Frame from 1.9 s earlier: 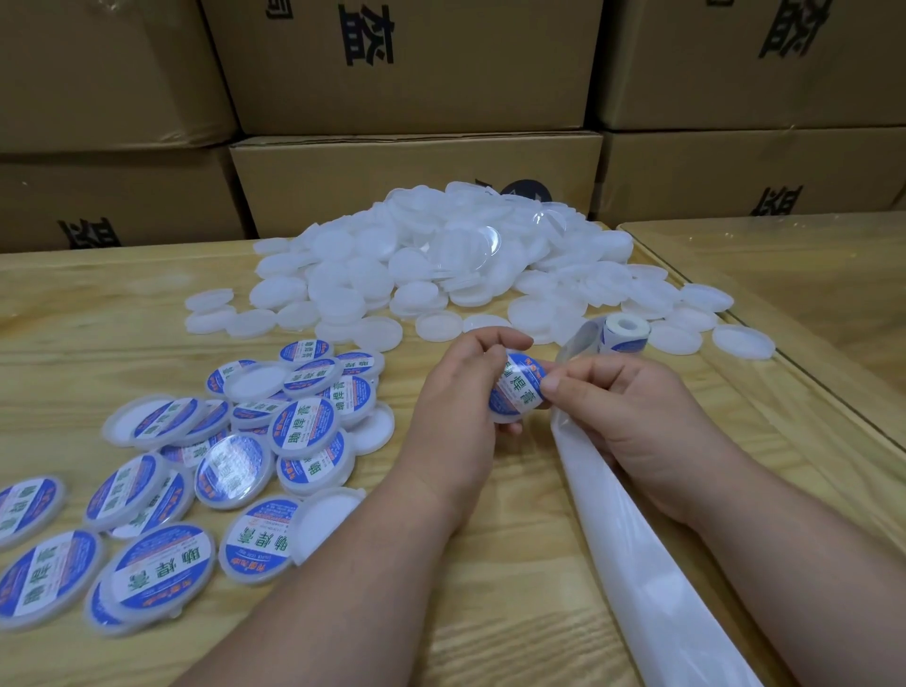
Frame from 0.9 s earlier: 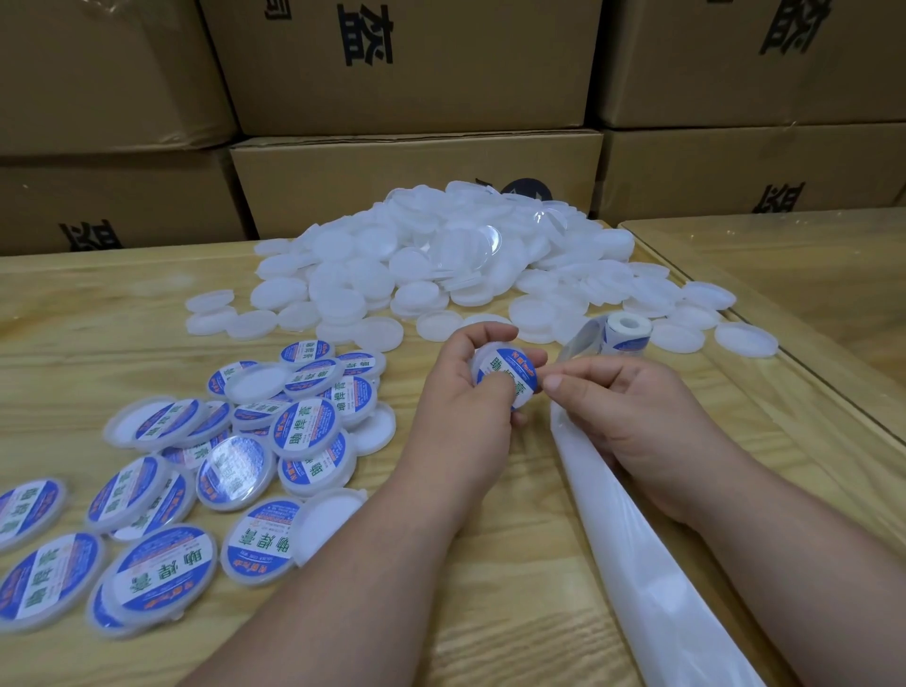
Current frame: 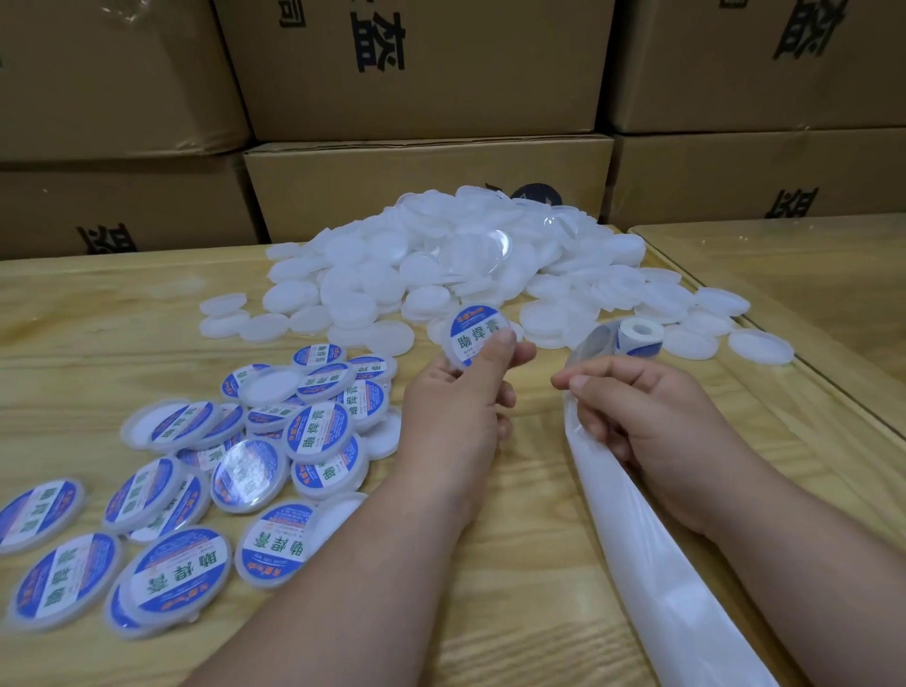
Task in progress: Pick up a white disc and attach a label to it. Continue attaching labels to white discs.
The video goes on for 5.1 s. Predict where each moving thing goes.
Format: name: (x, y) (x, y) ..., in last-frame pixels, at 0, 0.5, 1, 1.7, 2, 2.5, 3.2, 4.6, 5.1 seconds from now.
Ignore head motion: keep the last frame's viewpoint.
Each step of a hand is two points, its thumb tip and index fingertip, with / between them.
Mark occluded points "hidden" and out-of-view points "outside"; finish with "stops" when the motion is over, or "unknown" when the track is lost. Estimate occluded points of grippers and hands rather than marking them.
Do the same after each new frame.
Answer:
white plastic disc: (477, 337) (375, 360) (313, 431) stops
white plastic disc: hidden hidden hidden hidden hidden hidden hidden (536, 372) (513, 376)
round blue label: (477, 337) (375, 360) (313, 431) stops
left hand: (511, 328)/(520, 338) (367, 348)/(455, 347) (379, 333)/(408, 332) (552, 385)/(479, 311) (566, 348)/(477, 274) (581, 334)/(555, 284) (577, 400)/(549, 357) (543, 381)/(546, 328) (523, 381)/(536, 355)
right hand: (570, 380)/(551, 384) (573, 378)/(552, 380) (575, 381)/(554, 383) (605, 354)/(648, 413) (605, 360)/(633, 405) (601, 360)/(636, 406) (592, 361)/(621, 409) (602, 391)/(609, 413) (598, 392)/(580, 398)

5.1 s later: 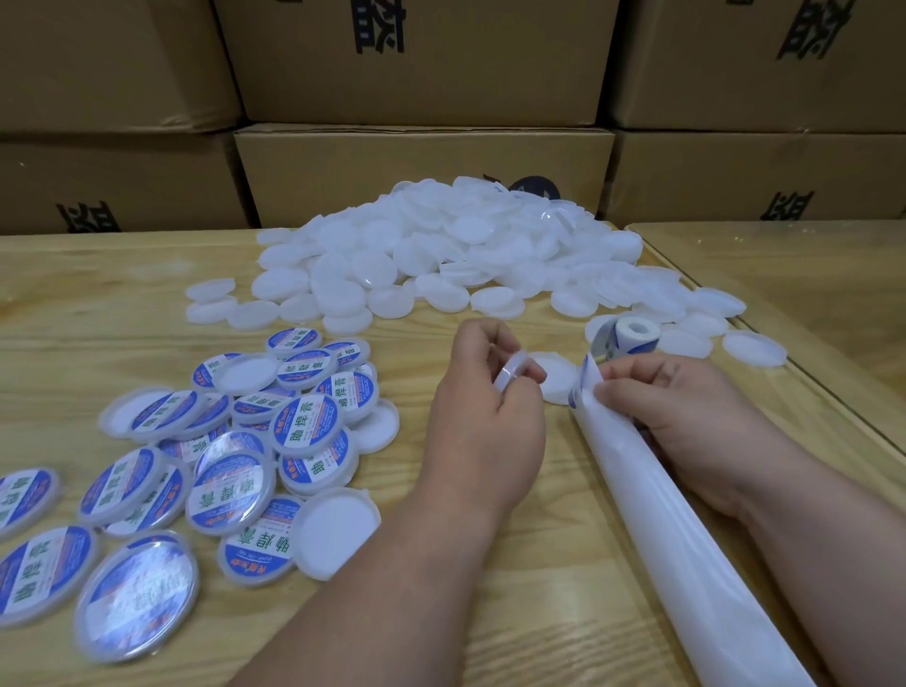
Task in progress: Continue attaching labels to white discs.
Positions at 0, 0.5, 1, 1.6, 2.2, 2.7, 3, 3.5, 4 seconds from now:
white plastic disc: (510, 373) (536, 383) (491, 368) (500, 373) (509, 383) (522, 363) (525, 365) (527, 367) (519, 363)
round blue label: hidden (567, 373) (538, 363) (563, 365) (576, 343) (538, 371) (537, 373) (538, 373) (522, 365)
left hand: (520, 378)/(534, 352) (581, 385)/(567, 348) (505, 364)/(530, 348) (531, 356)/(549, 350) (486, 365)/(523, 311) (510, 352)/(552, 327) (522, 371)/(559, 332) (527, 359)/(557, 337) (521, 393)/(549, 329)
right hand: (594, 390)/(576, 397) (592, 406)/(556, 386) (613, 398)/(573, 351) (586, 379)/(567, 349) (595, 357)/(604, 334) (553, 386)/(568, 351) (567, 380)/(566, 351) (568, 382)/(564, 352) (570, 374)/(571, 351)

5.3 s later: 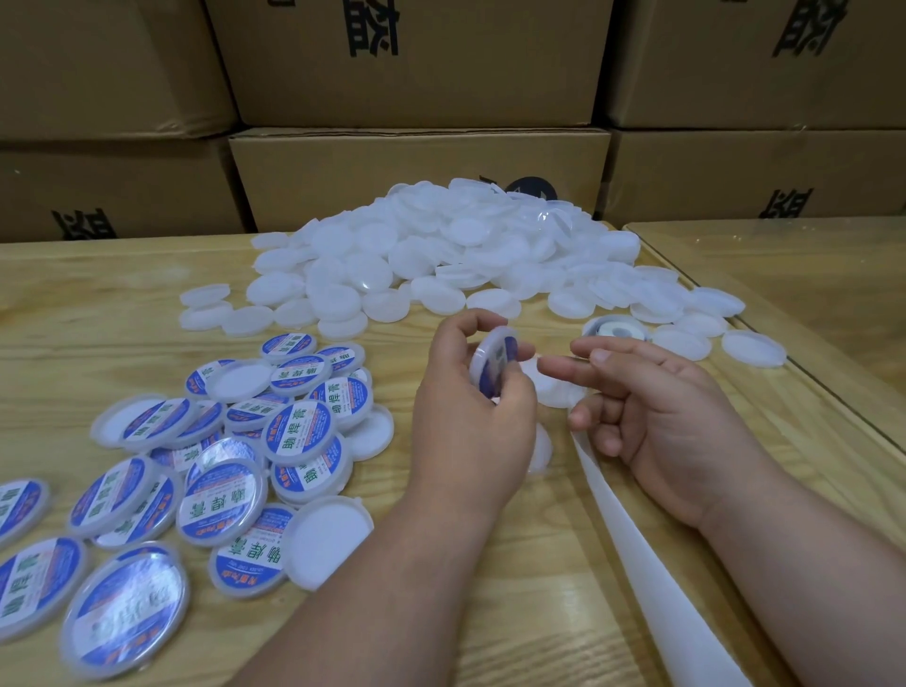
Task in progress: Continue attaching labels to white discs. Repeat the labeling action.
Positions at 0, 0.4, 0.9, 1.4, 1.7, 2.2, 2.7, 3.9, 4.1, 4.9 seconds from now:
white plastic disc: (494, 364) (467, 360) (422, 332) (315, 373) (275, 420) stops
white plastic disc: hidden (528, 372) (528, 372) (528, 372) (528, 372) (528, 372) (548, 402) (547, 400) (557, 415) (530, 389)
round blue label: (497, 364) (467, 360) (422, 332) (315, 373) (275, 420) stops
left hand: (515, 362)/(518, 326) (460, 305)/(502, 324) (455, 324)/(479, 336) (335, 345)/(374, 336) (396, 334)/(391, 325) (548, 423)/(558, 383) (558, 413)/(552, 363) (561, 401)/(557, 365) (580, 431)/(570, 374) (526, 397)/(563, 362)
right hand: (587, 357)/(570, 351) (615, 345)/(606, 342) (618, 342)/(609, 343) (619, 346)/(609, 346) (601, 336)/(602, 341) (601, 346)/(604, 374) (598, 387)/(608, 405) (590, 391)/(568, 388) (591, 394)/(569, 389) (590, 392)/(565, 378)

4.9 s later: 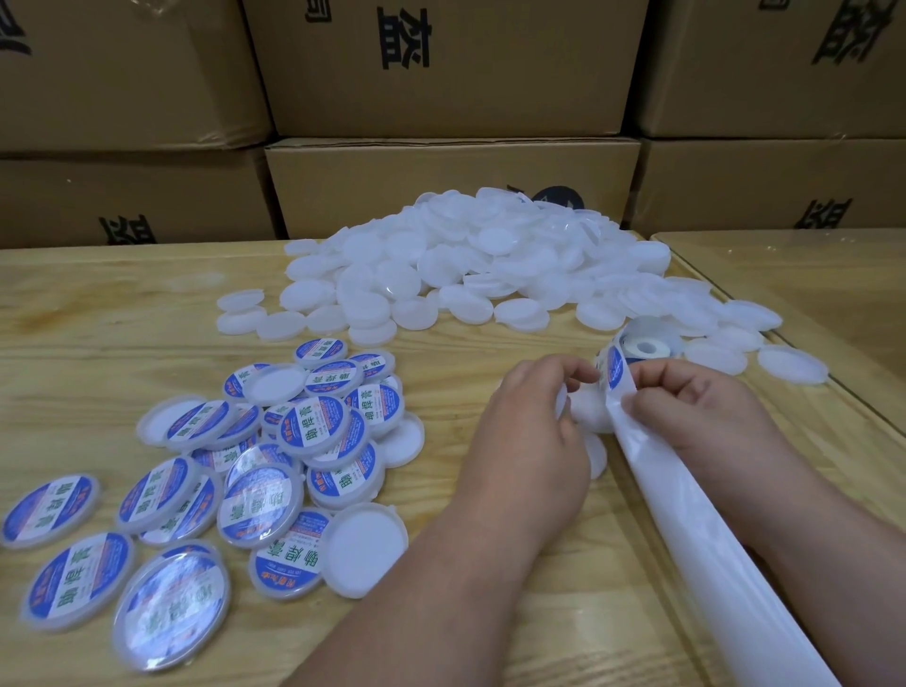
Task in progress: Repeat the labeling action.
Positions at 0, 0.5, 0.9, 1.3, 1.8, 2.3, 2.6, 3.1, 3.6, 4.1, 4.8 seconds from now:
white plastic disc: (561, 401) (561, 405) (562, 404) (521, 386) (523, 387) (519, 386) (516, 384) (527, 386) (519, 393) (528, 387) (548, 388)
round blue label: (616, 368) (594, 371) (578, 373) (561, 375) (583, 372) (582, 372) (579, 375) (597, 353) (641, 340) (577, 379) (559, 391)
label roll with backing strip: (646, 351) (635, 355) (636, 356) (634, 352) (630, 353) stops
left hand: (558, 409)/(597, 375) (605, 397)/(599, 359) (586, 394)/(597, 360) (535, 376)/(558, 360) (546, 384)/(573, 366) (546, 382)/(569, 357) (545, 379)/(568, 349) (558, 368)/(583, 340) (500, 374)/(515, 342) (498, 366)/(545, 351) (553, 385)/(587, 354)
right hand: (624, 406)/(599, 392) (604, 406)/(592, 408) (600, 415)/(594, 402) (624, 414)/(618, 382) (629, 375)/(642, 362) (614, 398)/(608, 370) (602, 408)/(597, 374) (624, 374)/(627, 348) (659, 360)/(681, 337) (605, 389)/(610, 362) (578, 394)/(594, 375)

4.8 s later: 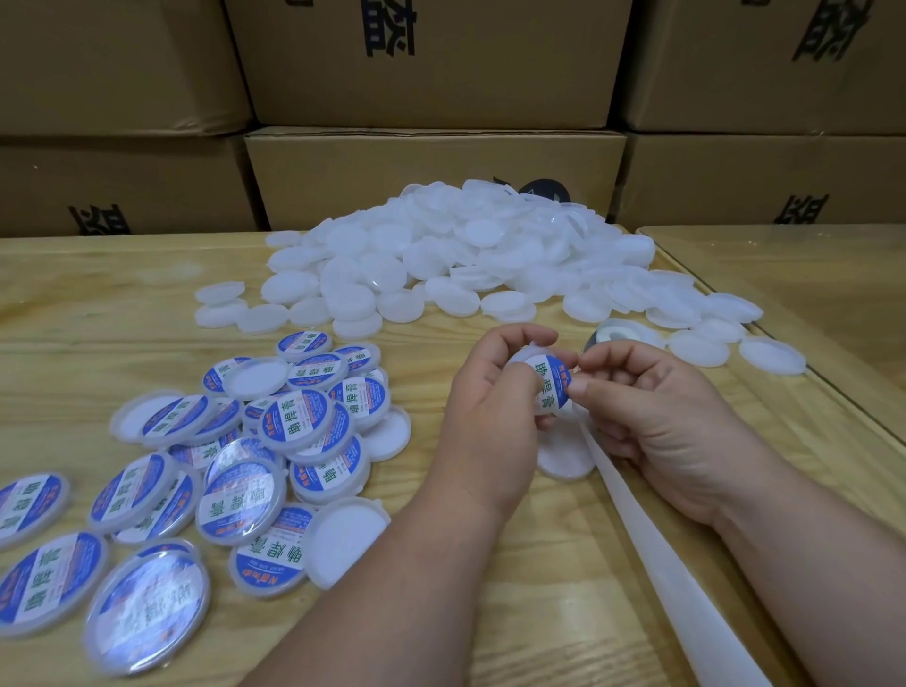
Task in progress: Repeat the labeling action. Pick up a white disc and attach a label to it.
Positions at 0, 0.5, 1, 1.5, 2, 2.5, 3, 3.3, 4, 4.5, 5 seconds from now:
white plastic disc: (535, 378) (534, 378) (519, 365) (510, 356) (410, 335) (348, 372) stops
white plastic disc: (565, 449) (565, 449) (565, 449) (565, 449) (565, 449) (565, 449) (584, 445) (582, 441) (571, 428) (543, 391) (542, 388)
round blue label: (546, 381) (540, 379) (523, 365) (511, 356) (410, 335) (348, 372) stops
left hand: (540, 375)/(574, 344) (543, 388)/(570, 339) (533, 379)/(532, 308) (470, 299)/(529, 302) (422, 314)/(468, 313) (372, 336)/(410, 333) (610, 449)/(595, 390) (598, 453)/(595, 377) (596, 440)/(589, 380) (558, 383)/(586, 352) (584, 377)/(596, 354)
right hand: (565, 385)/(581, 365) (569, 388)/(580, 367) (585, 368)/(586, 357) (622, 352)/(616, 350) (629, 351)/(625, 350) (633, 348)/(629, 354) (586, 349)/(590, 378) (599, 386)/(589, 388) (615, 385)/(604, 387) (600, 382)/(597, 389) (581, 386)/(582, 399)

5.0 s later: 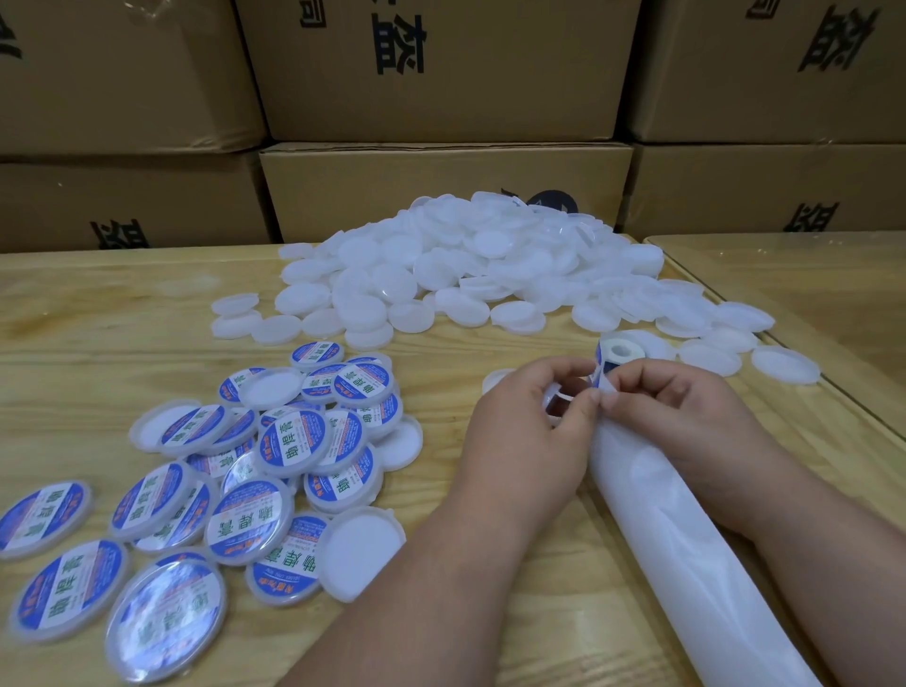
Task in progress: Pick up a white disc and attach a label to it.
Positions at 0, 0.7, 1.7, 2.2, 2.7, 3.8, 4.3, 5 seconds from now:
white plastic disc: (553, 398) (554, 404) (492, 379) (507, 383) (507, 384) (504, 385) (526, 397) (537, 388)
round blue label: (599, 377) hidden (546, 360) (569, 368) (569, 367) (576, 367) (590, 353) (557, 384)
left hand: (596, 387)/(607, 364) (605, 385)/(602, 373) (515, 372)/(533, 345) (535, 377)/(554, 350) (535, 378)/(557, 355) (542, 361)/(568, 356) (511, 368)/(528, 324) (531, 378)/(554, 347)
right hand: (592, 396)/(594, 409) (583, 405)/(594, 410) (608, 394)/(643, 420) (609, 365)/(628, 405) (629, 371)/(618, 336) (601, 379)/(596, 347) (603, 372)/(615, 336) (582, 397)/(595, 335)

